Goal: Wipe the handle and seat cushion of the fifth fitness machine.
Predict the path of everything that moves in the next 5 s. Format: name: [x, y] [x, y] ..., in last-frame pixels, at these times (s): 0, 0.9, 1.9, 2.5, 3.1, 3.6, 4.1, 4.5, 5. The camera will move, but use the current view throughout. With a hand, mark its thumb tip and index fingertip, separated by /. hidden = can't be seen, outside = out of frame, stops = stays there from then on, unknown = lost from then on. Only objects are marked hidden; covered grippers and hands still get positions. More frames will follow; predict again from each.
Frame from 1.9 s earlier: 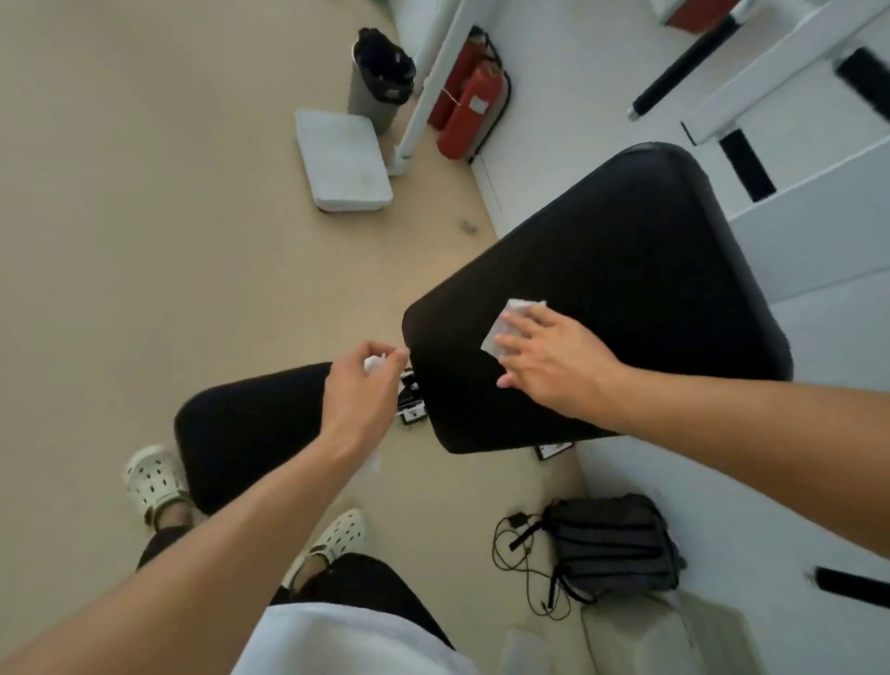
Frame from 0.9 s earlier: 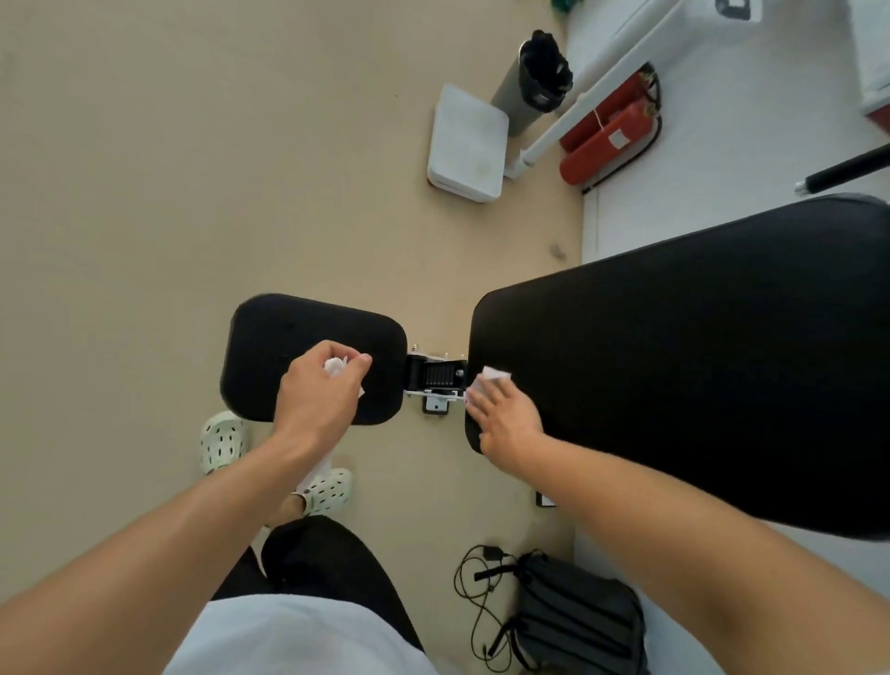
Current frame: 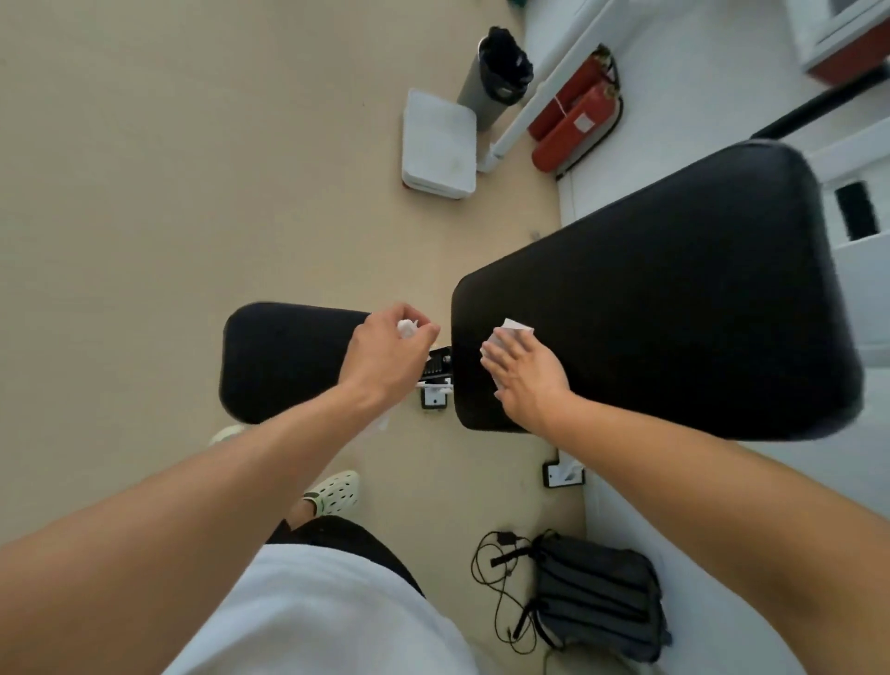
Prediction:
flat white wet wipe: [512, 330] [706, 148] [764, 191] [777, 181] [742, 423] [779, 404] [767, 272] [674, 228] [508, 306]
crumpled white wipe: [406, 330] [540, 280] [554, 278] [759, 191] [827, 252] [811, 260] [506, 263] [364, 256] [369, 312]
left hand: [433, 321]/[430, 327] [581, 273]/[578, 285] [598, 275]/[594, 287] [833, 187]/[826, 150] [865, 266]/[857, 257] [855, 279]/[855, 265] [542, 256]/[538, 253] [397, 247]/[394, 245] [394, 295]/[389, 296]
right hand: [495, 384]/[483, 345] [723, 141]/[724, 163] [747, 214]/[822, 148] [751, 228]/[832, 146] [725, 397]/[818, 440] [732, 395]/[837, 415] [686, 306]/[786, 234] [613, 283]/[645, 211] [492, 357]/[486, 311]

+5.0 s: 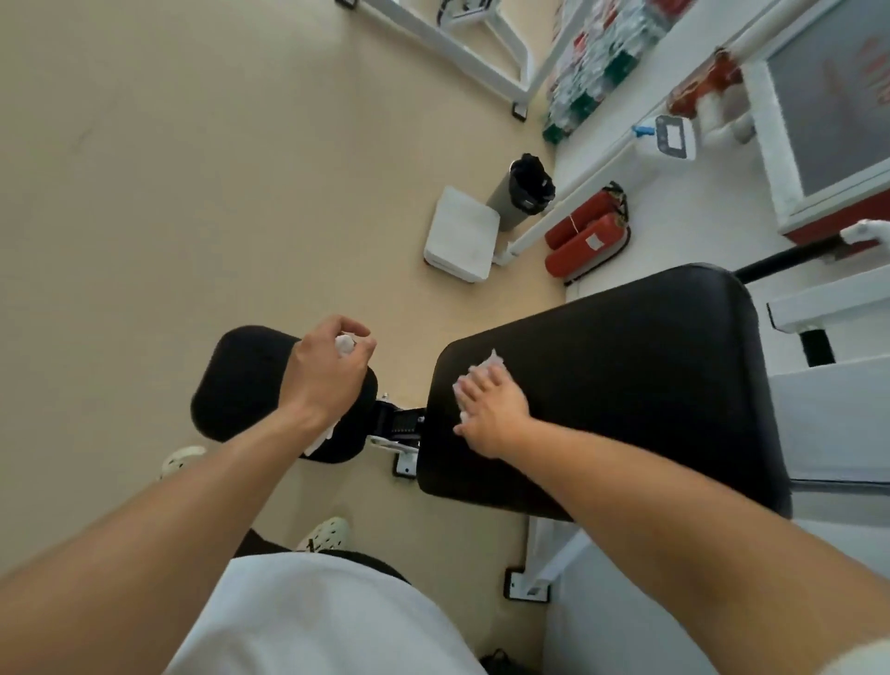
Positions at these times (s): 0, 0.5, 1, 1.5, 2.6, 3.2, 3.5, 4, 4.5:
flat white wet wipe: [481, 373] [441, 423] [437, 401] [607, 390] [711, 344] [731, 395] [512, 423] [373, 449] [350, 403]
crumpled white wipe: [345, 344] [310, 410] [312, 414] [506, 354] [484, 372] [431, 371] [406, 378] [245, 396] [175, 341]
left hand: [372, 333]/[367, 334] [333, 397]/[332, 398] [337, 403]/[339, 405] [535, 359]/[536, 357] [517, 373]/[518, 375] [464, 369]/[462, 370] [435, 376]/[434, 379] [275, 390]/[277, 391] [201, 345]/[202, 347]
right hand: [456, 418]/[461, 375] [428, 474]/[425, 437] [413, 448]/[416, 413] [539, 436]/[563, 376] [615, 402]/[646, 336] [632, 447]/[663, 372] [490, 493]/[484, 437] [400, 432]/[390, 411] [339, 390]/[360, 390]

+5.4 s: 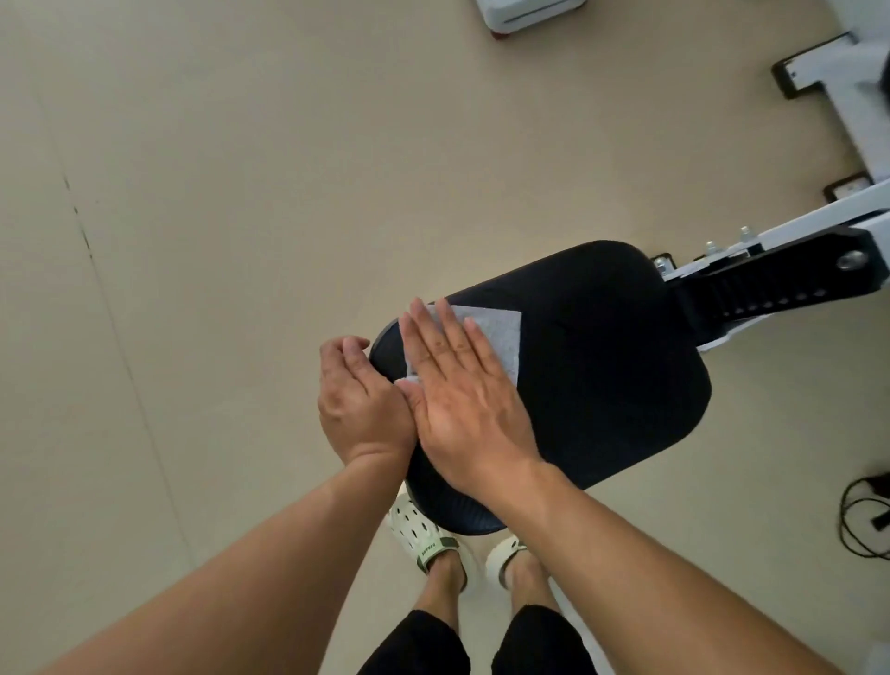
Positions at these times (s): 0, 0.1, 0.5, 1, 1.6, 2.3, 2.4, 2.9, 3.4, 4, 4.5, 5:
flat white wet wipe: [484, 341] [521, 390] [515, 277] [589, 280] [597, 300] [529, 298] [471, 302] [626, 398] [574, 375] [620, 350] [521, 277] [560, 402]
crumpled white wipe: hidden hidden hidden hidden [384, 465] [299, 443] [297, 440] [433, 385] [368, 422] [371, 416] [367, 433] [314, 496]
left hand: [339, 347]/[362, 352] [338, 350]/[361, 354] [339, 350]/[364, 354] [340, 350]/[364, 355] [342, 347]/[361, 352] [300, 410]/[319, 415] [297, 409]/[317, 412] [455, 362]/[447, 369] [475, 363]/[471, 365] [473, 364]/[469, 366] [442, 356]/[453, 361] [324, 474]/[342, 474]
right hand: [406, 376]/[418, 313] [449, 428]/[457, 363] [441, 298]/[454, 246] [557, 276]/[609, 224] [568, 290]/[616, 253] [492, 286]/[546, 251] [409, 308]/[446, 260] [583, 399]/[622, 352] [528, 383]/[563, 332] [572, 358]/[597, 311] [445, 278]/[455, 270] [506, 427]/[530, 366]

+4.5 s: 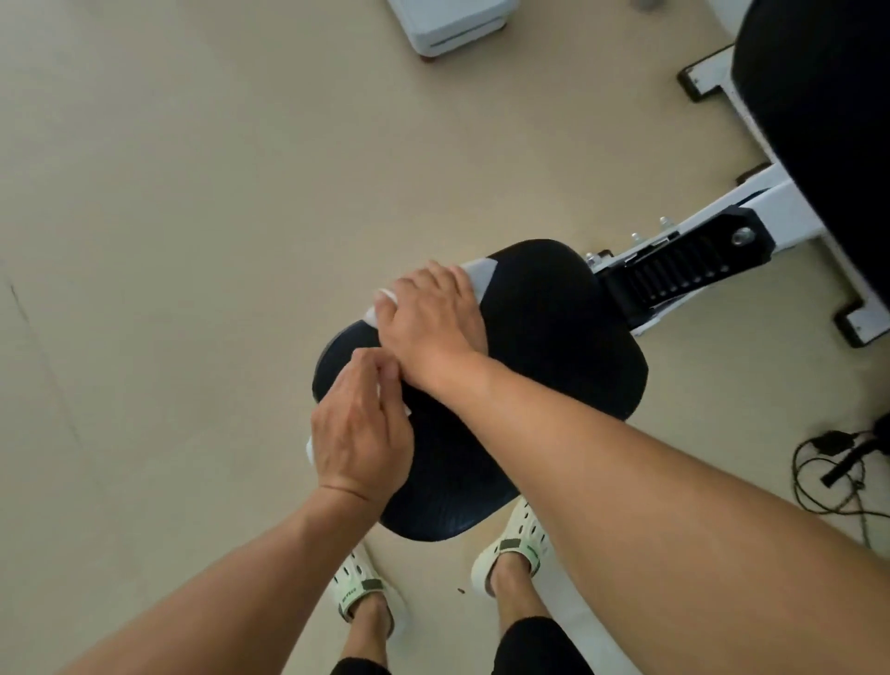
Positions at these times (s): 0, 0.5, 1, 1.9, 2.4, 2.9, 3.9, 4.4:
flat white wet wipe: [459, 281] [505, 396] [426, 406] [596, 385] [362, 610] hidden hidden hidden
crumpled white wipe: [311, 450] [268, 525] [293, 519] [329, 501] outside hidden hidden hidden
left hand: [382, 364]/[395, 368] [277, 500]/[296, 498] [297, 494]/[322, 487] [325, 480]/[352, 470] [164, 626]/[187, 616] unknown
right hand: [383, 289]/[396, 281] [456, 427]/[475, 365] [379, 459]/[381, 392] [605, 380]/[642, 350] [414, 570]/[389, 560] unknown

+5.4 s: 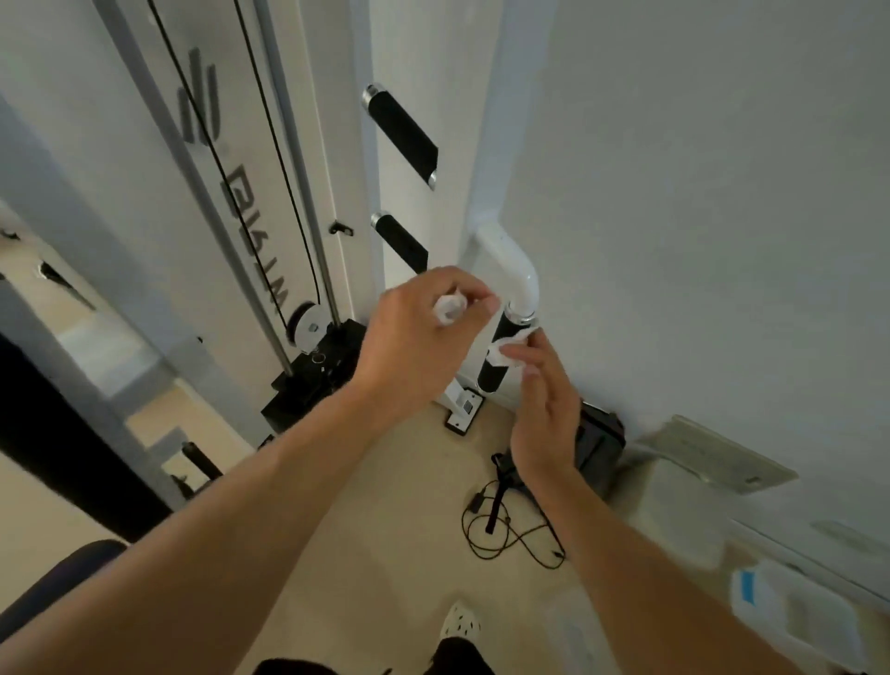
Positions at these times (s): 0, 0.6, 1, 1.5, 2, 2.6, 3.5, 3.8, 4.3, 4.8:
flat white wet wipe: [509, 348] [495, 355] [494, 330] [490, 297] [477, 286] [470, 270] [470, 274] [458, 297] [489, 310] [466, 422]
crumpled white wipe: [449, 308] [565, 227] [557, 205] [529, 190] [522, 183] [508, 169] [507, 175] [512, 185] [533, 204] [546, 217]
left hand: [492, 298]/[490, 300] [576, 221]/[570, 228] [557, 201]/[558, 210] [526, 187]/[530, 195] [521, 178]/[524, 189] [506, 165]/[509, 177] [505, 170]/[509, 182] [509, 178]/[514, 191] [529, 197]/[536, 208] [554, 210]/[557, 214]
right hand: [522, 366]/[506, 358] [490, 337]/[489, 328] [483, 319]/[490, 310] [477, 286]/[516, 256] [461, 282]/[486, 262] [452, 255]/[467, 245] [449, 258]/[470, 242] [445, 297]/[458, 284] [469, 303]/[477, 290] [462, 404]/[466, 410]

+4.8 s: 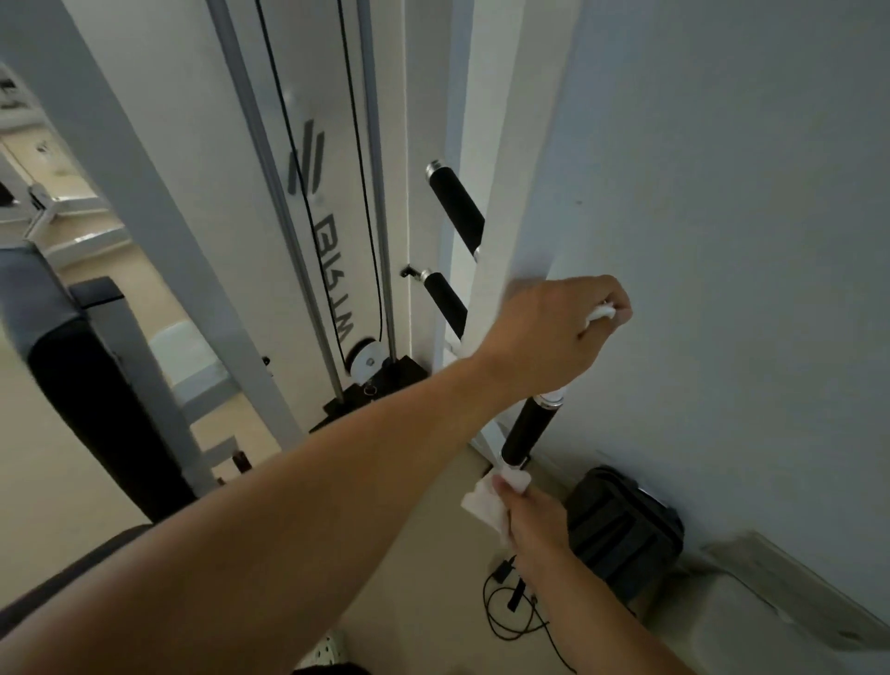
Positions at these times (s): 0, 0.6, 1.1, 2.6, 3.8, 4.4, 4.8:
flat white wet wipe: [492, 500] [419, 270] hidden [438, 321] [446, 329] [425, 300] [421, 296]
crumpled white wipe: [601, 315] [351, 265] [410, 327] [384, 344] [388, 341] [385, 347] [383, 347]
left hand: [609, 309]/[612, 313] [369, 255]/[374, 259] [446, 265]/[457, 269] [424, 274]/[440, 282] [425, 276]/[440, 287] [420, 280]/[438, 290] [416, 279]/[436, 290]
right hand: [491, 479]/[494, 487] [437, 296]/[437, 267] [465, 324]/[485, 279] [449, 327]/[457, 317] [455, 351]/[467, 317] [426, 312]/[447, 280] [427, 310]/[442, 289]

